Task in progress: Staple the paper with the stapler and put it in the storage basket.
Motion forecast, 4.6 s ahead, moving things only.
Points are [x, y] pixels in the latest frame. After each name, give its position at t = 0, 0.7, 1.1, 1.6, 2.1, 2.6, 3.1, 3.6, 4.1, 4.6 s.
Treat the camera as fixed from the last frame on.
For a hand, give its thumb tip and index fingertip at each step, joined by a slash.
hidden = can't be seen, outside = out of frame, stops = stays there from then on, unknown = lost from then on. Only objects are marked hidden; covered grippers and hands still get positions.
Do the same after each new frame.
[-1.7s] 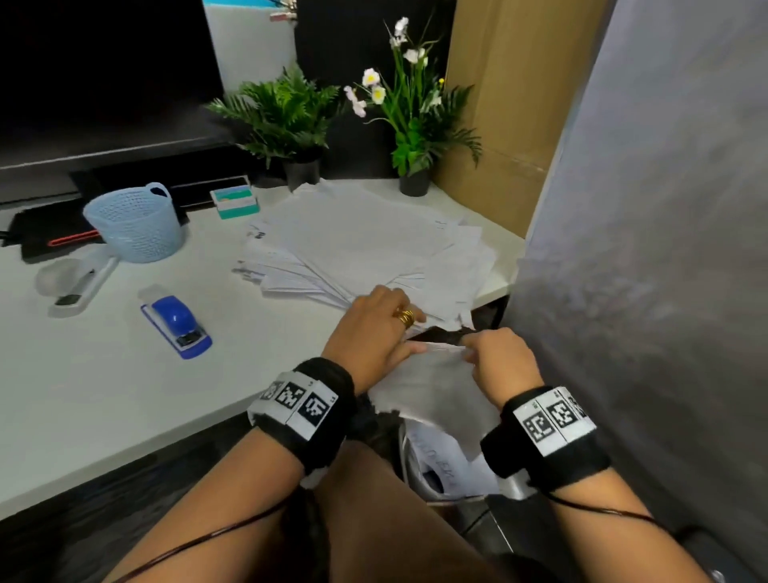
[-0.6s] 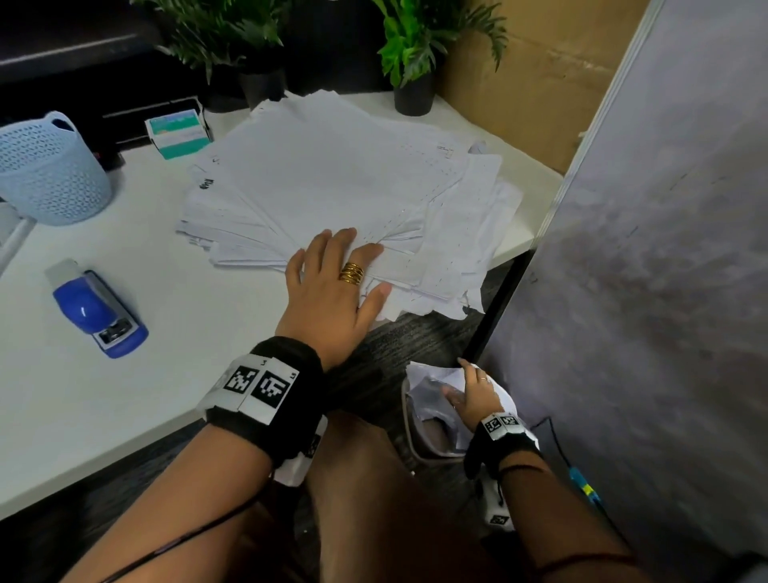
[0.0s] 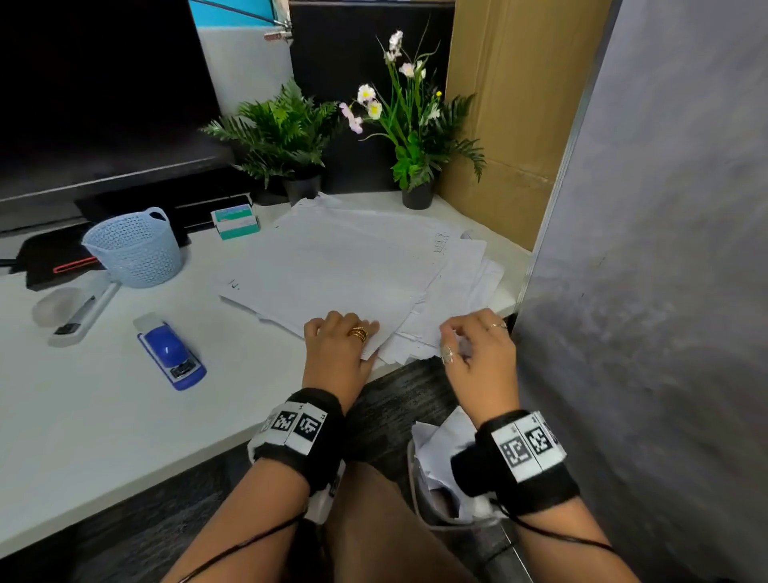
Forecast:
blue and white stapler: [169, 352] [169, 352] [169, 352] [164, 352] [158, 351] [171, 282] [227, 303] [219, 321] [224, 328] [222, 334]
blank white paper sheets: [342, 274] [342, 301] [354, 295] [277, 432] [225, 486] [170, 486] [187, 459] [198, 472] [201, 468] [207, 474]
left hand: [381, 343]/[376, 332] [329, 369]/[359, 358] [279, 294]/[279, 255] [191, 346]/[193, 342] [138, 397]/[148, 406] [121, 394]/[116, 418] [170, 359]/[169, 368] [226, 384]/[199, 369] [203, 370]/[196, 377] [202, 358]/[198, 370]
right hand: [448, 327]/[441, 332] [426, 307]/[428, 298] [454, 287]/[467, 255] [347, 332]/[344, 313] [120, 321]/[162, 315] [143, 309]/[165, 285] [182, 281]/[199, 270] [158, 287]/[176, 296] [191, 281]/[198, 319] [192, 296]/[203, 339]

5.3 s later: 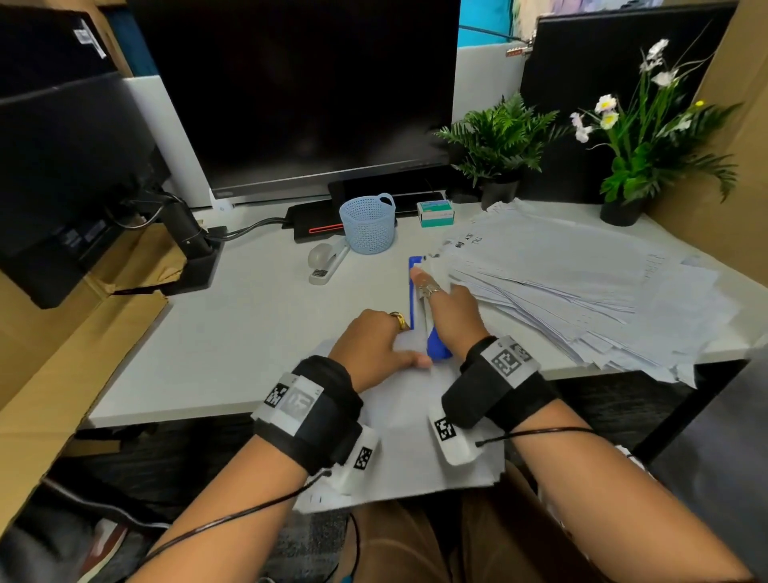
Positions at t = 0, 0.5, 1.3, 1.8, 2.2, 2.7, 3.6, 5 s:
blue and white stapler: [426, 307] [393, 303] [400, 306] stops
blank white paper sheets: [402, 427] [396, 416] [402, 386] [434, 363] [471, 401] [650, 469] [597, 480] [612, 498]
left hand: [436, 359]/[398, 354] [395, 353]/[373, 353] [394, 345]/[399, 333] [418, 319]/[413, 328] [410, 344]/[425, 337] [565, 359]/[559, 337] [617, 363]/[612, 317] [590, 332]/[587, 312]
right hand: [416, 264]/[415, 282] [389, 284]/[403, 280] [452, 339]/[431, 330] [478, 332]/[466, 336] [516, 363]/[515, 330] [713, 421]/[696, 426] [638, 463]/[623, 453] [617, 296]/[637, 314]

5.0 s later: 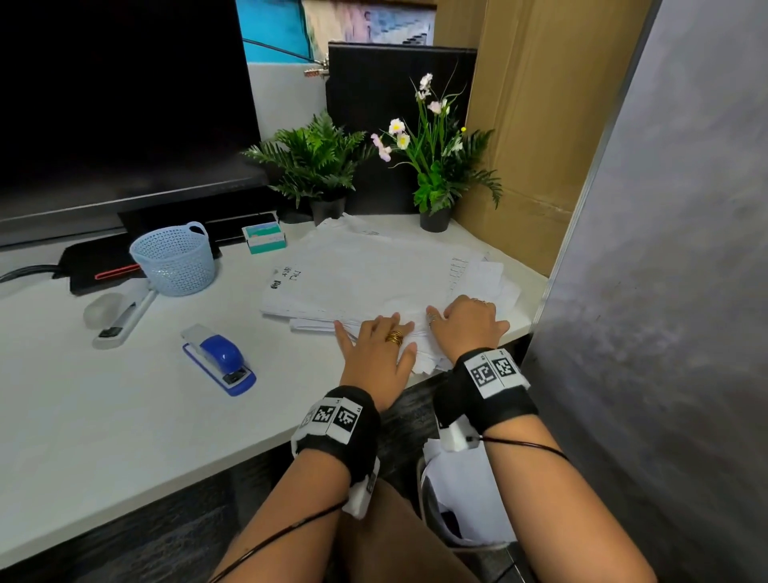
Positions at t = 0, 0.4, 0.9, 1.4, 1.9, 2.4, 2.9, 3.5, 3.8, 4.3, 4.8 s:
blue and white stapler: [218, 361] [218, 361] [218, 361] [218, 361] [218, 361] [218, 361] [220, 331] [272, 291] [303, 294] [287, 314] [302, 317]
white paper sheets with handwritten corner: [366, 279] [366, 279] [366, 286] [366, 212] [291, 468] [261, 482] [248, 504] [263, 464] [269, 458] [263, 470] [264, 469]
left hand: [414, 341]/[413, 319] [412, 343]/[412, 316] [417, 346]/[415, 315] [361, 320]/[363, 280] [273, 425]/[245, 329] [202, 396]/[186, 389] [188, 407]/[188, 381] [228, 365]/[230, 366] [225, 356]/[229, 358] [296, 369]/[254, 389] [264, 372]/[243, 379]
right hand: [432, 301]/[451, 313] [431, 303]/[445, 308] [442, 296]/[460, 277] [441, 256]/[441, 219] [298, 388]/[284, 379] [224, 310]/[241, 314] [214, 332]/[226, 334] [237, 305]/[265, 272] [273, 264]/[279, 275] [246, 284]/[260, 289] [265, 282]/[271, 290]

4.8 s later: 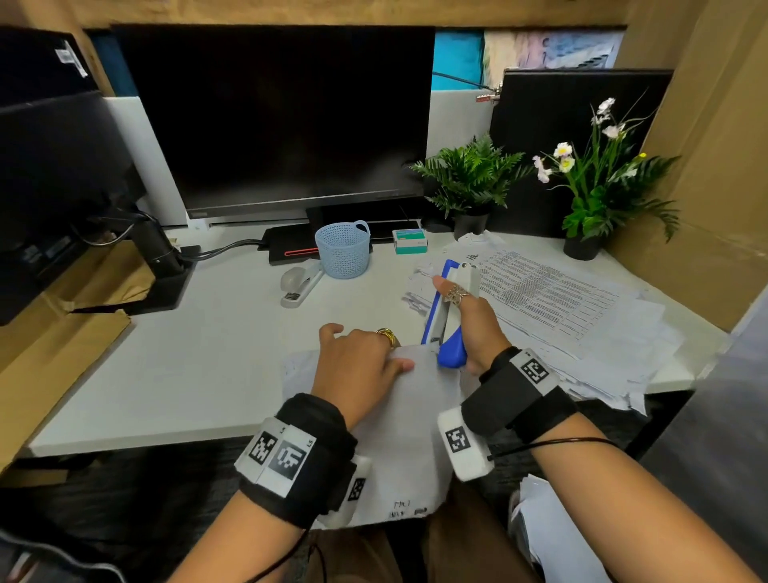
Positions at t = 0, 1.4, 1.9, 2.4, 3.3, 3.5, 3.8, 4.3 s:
blue and white stapler: [449, 313] [406, 322] [384, 337] stops
white paper sheets with handwritten corner: [396, 433] [371, 461] [359, 460] [400, 399] [509, 437] [558, 453] [638, 484] [585, 509]
left hand: [414, 350]/[393, 353] [374, 355]/[351, 357] [357, 352]/[336, 362] [387, 340]/[392, 339] [478, 397]/[471, 398] [546, 413]/[542, 411] [588, 411]/[594, 378] [576, 419]/[579, 363]
right hand: [428, 276]/[426, 284] [378, 294]/[390, 301] [359, 298]/[367, 292] [440, 357]/[429, 354] [563, 408]/[541, 387] [617, 456]/[579, 431] [711, 494]/[681, 483] [650, 510]/[644, 507]

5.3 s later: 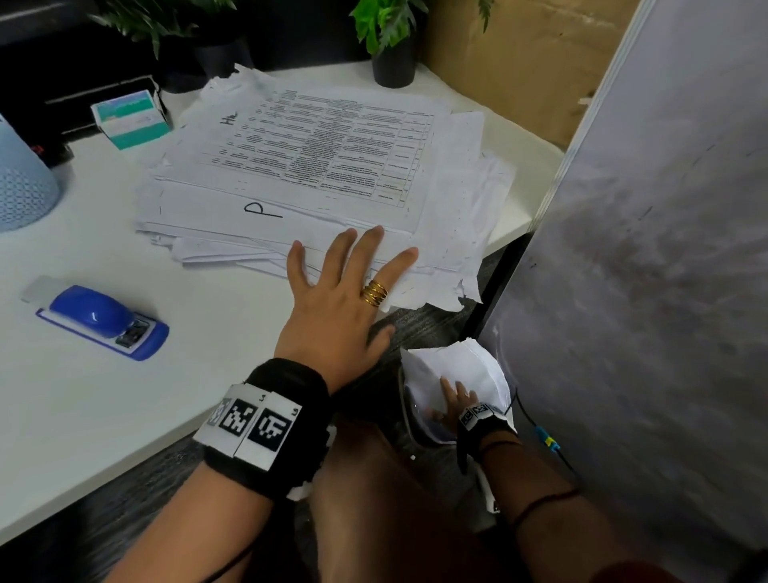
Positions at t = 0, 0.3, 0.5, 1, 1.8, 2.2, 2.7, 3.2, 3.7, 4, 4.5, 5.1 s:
blue and white stapler: [96, 317] [96, 317] [96, 317] [96, 317] [96, 317] [96, 317] [96, 317] [96, 317] [109, 343] [95, 305] [18, 305] [60, 239]
white paper sheets with handwritten corner: [454, 379] [424, 402] stops
paper sheets with printed table: [326, 150] [326, 150] [326, 150] [326, 150] [326, 150] [327, 152] [162, 242] outside outside outside [32, 399] [165, 437]
left hand: [391, 325]/[402, 246] [412, 322]/[403, 245] [399, 291]/[367, 239] [353, 286]/[363, 238] [360, 282]/[366, 238] [339, 245]/[342, 215] [83, 303]/[39, 243] outside outside outside outside [8, 358]/[14, 348]
right hand: [429, 410]/[443, 377] [453, 343]/[455, 344] [476, 296]/[474, 304] [391, 230]/[393, 211] [395, 202]/[405, 213] [444, 167]/[437, 188] [188, 393]/[210, 388] [121, 267]/[150, 277] [78, 310]/[125, 298] [94, 288]/[140, 282] [75, 343]/[67, 280] [48, 267]/[109, 194]

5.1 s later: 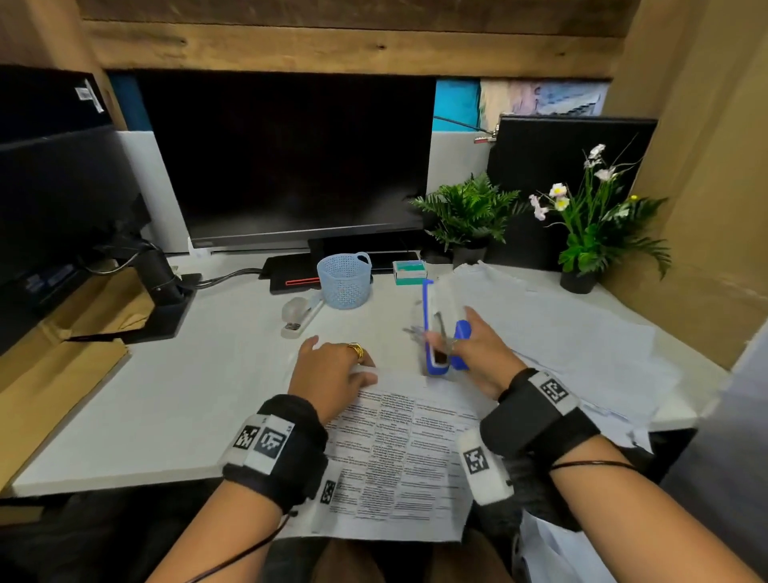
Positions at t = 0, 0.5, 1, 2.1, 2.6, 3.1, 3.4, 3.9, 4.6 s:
blue and white stapler: [443, 326] [435, 336] [423, 343] [407, 366] [397, 355] [379, 363] stops
paper sheets with printed table: [390, 457] [391, 465] [390, 480] [386, 506] [385, 502] [367, 505] [361, 486] [375, 434] [422, 465]
left hand: [377, 368]/[372, 365] [389, 362]/[389, 366] [406, 380]/[401, 373] [411, 404]/[382, 409] [393, 408]/[368, 399] [361, 405]/[356, 397] [351, 397]/[351, 393] [364, 386]/[375, 371] [406, 413]/[406, 416]
right hand: [422, 335]/[437, 312] [431, 289]/[428, 295] [406, 300]/[405, 312] [393, 324]/[397, 348] [369, 314]/[380, 333] [368, 348]/[387, 351] [354, 354]/[357, 352] [416, 370]/[402, 376] [463, 411]/[479, 363]

